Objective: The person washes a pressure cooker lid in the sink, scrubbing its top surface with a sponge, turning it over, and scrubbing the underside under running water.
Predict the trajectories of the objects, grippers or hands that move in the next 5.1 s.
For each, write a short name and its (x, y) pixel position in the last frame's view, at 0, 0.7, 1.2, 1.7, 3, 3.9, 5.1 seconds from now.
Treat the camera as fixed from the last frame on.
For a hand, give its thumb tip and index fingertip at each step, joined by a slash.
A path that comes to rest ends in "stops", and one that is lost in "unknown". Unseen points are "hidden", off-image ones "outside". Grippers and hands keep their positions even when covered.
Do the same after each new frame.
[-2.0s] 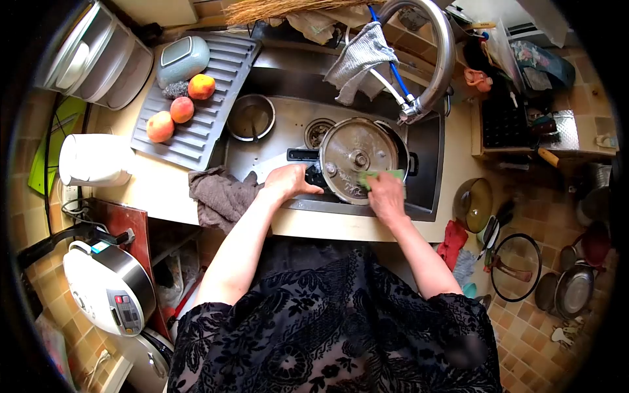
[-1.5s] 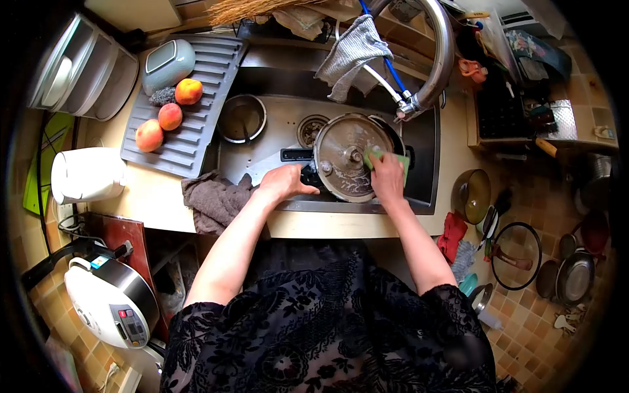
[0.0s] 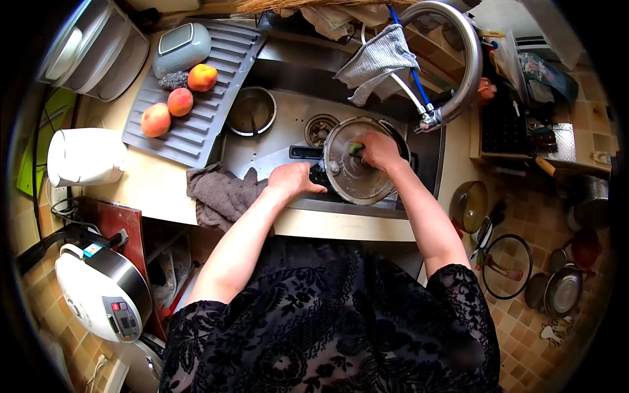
green scouring sponge: (357, 149) (364, 145) (380, 185) (350, 151) (373, 195) (376, 191) (358, 150)
right hand: (368, 153)/(363, 144) (368, 151)/(364, 140) (377, 162)/(374, 152) (349, 159)/(351, 155) (369, 174)/(366, 167) (377, 167)/(374, 161) (365, 162)/(358, 156)

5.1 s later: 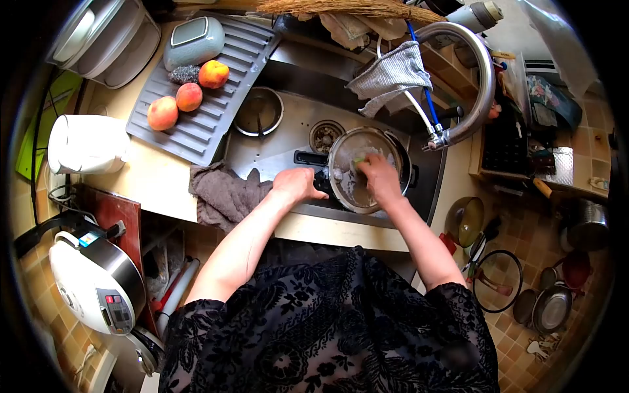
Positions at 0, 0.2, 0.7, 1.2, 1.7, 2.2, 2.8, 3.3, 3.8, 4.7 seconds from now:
green scouring sponge: (362, 160) (371, 159) (386, 165) (411, 187) (384, 212) (410, 148) (399, 186) (386, 193) (379, 198) (365, 142)
left hand: (326, 199)/(306, 183) (327, 199)/(306, 183) (326, 199)/(306, 182) (326, 198)/(308, 182) (309, 184)/(307, 175) stops
right hand: (368, 172)/(362, 166) (376, 164)/(370, 157) (360, 178)/(359, 175) (389, 175)/(389, 172) (366, 214)/(361, 211) (400, 180)/(394, 173) (389, 208)/(381, 204) (372, 205)/(365, 202) (373, 209)/(360, 197) (365, 151)/(366, 139)

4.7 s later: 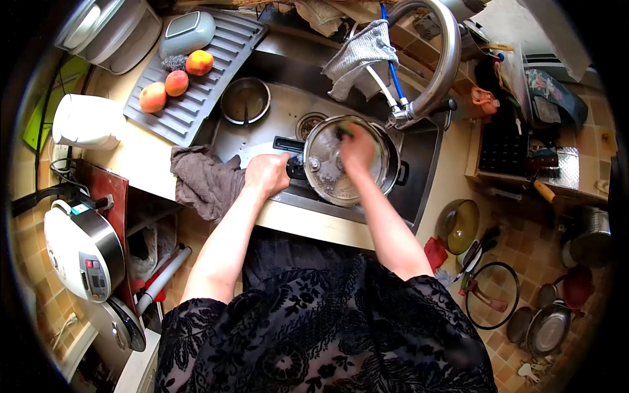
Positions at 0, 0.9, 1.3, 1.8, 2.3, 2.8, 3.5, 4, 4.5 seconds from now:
green scouring sponge: (345, 132) (354, 147) (354, 147) (354, 148) (356, 149) (357, 149) (374, 149) (353, 146) (327, 141)
right hand: (344, 140)/(347, 129) (328, 150)/(321, 139) (360, 140)/(356, 130) (329, 144)/(323, 135) (373, 149)/(375, 148) (326, 145)/(324, 142) (341, 151)/(336, 147) (336, 169)/(331, 166) (331, 152)/(326, 148)

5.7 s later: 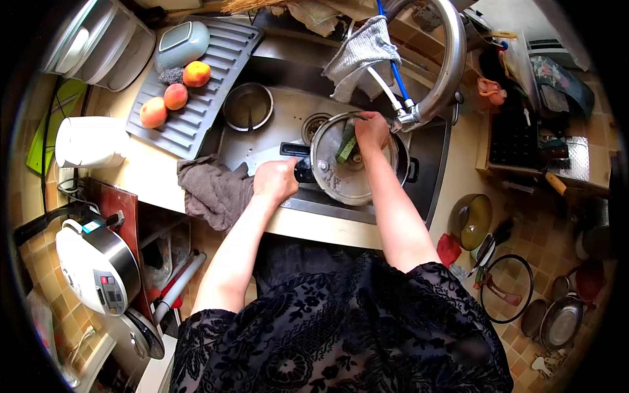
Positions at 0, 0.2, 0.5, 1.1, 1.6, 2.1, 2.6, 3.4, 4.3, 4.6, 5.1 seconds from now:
green scouring sponge: (348, 143) (327, 170) (337, 172) (360, 178) (360, 178) (356, 177) (337, 161) (330, 141) (364, 170) (328, 150) (365, 172)
right hand: (353, 120)/(358, 116) (327, 138)/(329, 132) (341, 176)/(336, 171) (393, 105)/(392, 95) (378, 57)/(370, 40) (368, 191)/(364, 175) (339, 181)/(341, 167) (328, 159)/(324, 141) (360, 171)/(369, 157) (325, 164)/(330, 146) (366, 183)/(356, 174)

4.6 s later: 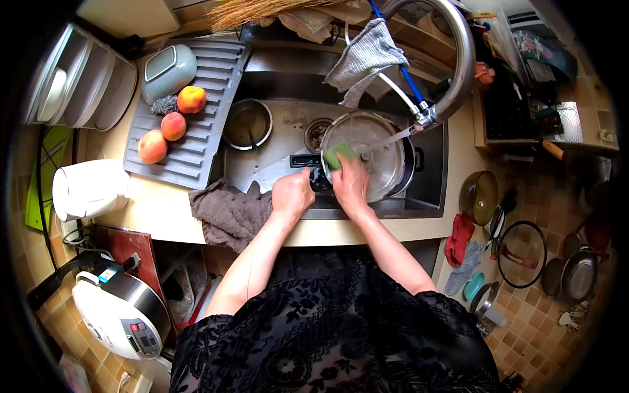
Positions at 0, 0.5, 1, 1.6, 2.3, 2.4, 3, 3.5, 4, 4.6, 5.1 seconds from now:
steel pressure cooker lid with black handle: (363, 155) (364, 156) (365, 158) (363, 153) (364, 155) (364, 157) (362, 152) (362, 152) (399, 173) (399, 165) (372, 163)
green scouring sponge: (338, 155) (378, 171) (371, 183) (347, 179) (396, 131) (401, 144) (363, 146) (337, 118) (446, 140) (462, 137) (444, 146)
left hand: (306, 184)/(306, 177) (305, 183)/(305, 176) (305, 184)/(304, 179) (308, 190)/(304, 176) (306, 188)/(305, 179) (305, 187)/(305, 180) (305, 186)/(305, 177) (306, 186)/(305, 178) (348, 213)/(339, 204) (341, 208)/(334, 198) (310, 192)/(310, 186)
right hand: (338, 170)/(340, 152) (380, 181)/(369, 174) (364, 196)/(359, 188) (336, 196)/(329, 188) (399, 153)/(396, 149) (401, 168)/(396, 164) (376, 141)/(375, 130) (342, 122)/(342, 114) (456, 126)/(456, 115) (482, 127)/(481, 117) (455, 134)/(456, 125)

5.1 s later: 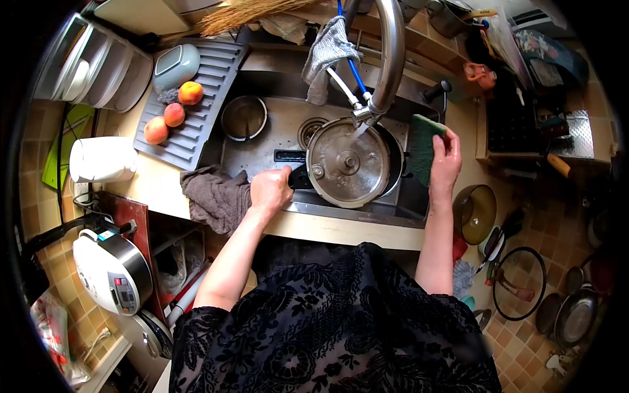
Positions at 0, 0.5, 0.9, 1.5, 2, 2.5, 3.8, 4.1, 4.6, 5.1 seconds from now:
green scouring sponge: (425, 149) (398, 138) (374, 184) (380, 179) (365, 182) (377, 167) (401, 173) (425, 181) (413, 184) (373, 167)
left hand: (284, 184)/(284, 178) (302, 185)/(306, 163) (338, 204)/(335, 196) (341, 207)/(336, 200) (330, 203)/(331, 199) (333, 205)/(336, 200) (367, 204)/(362, 195) (374, 199)/(367, 191) (371, 195)/(365, 190) (340, 181)/(347, 167)
right hand: (437, 136)/(439, 127) (407, 150)/(407, 140) (371, 199)/(364, 194) (380, 195)/(375, 188) (361, 201)/(358, 194) (377, 184)/(375, 182) (422, 182)/(420, 173) (435, 196)/(433, 184) (428, 191)/(426, 178) (371, 178)/(383, 167)

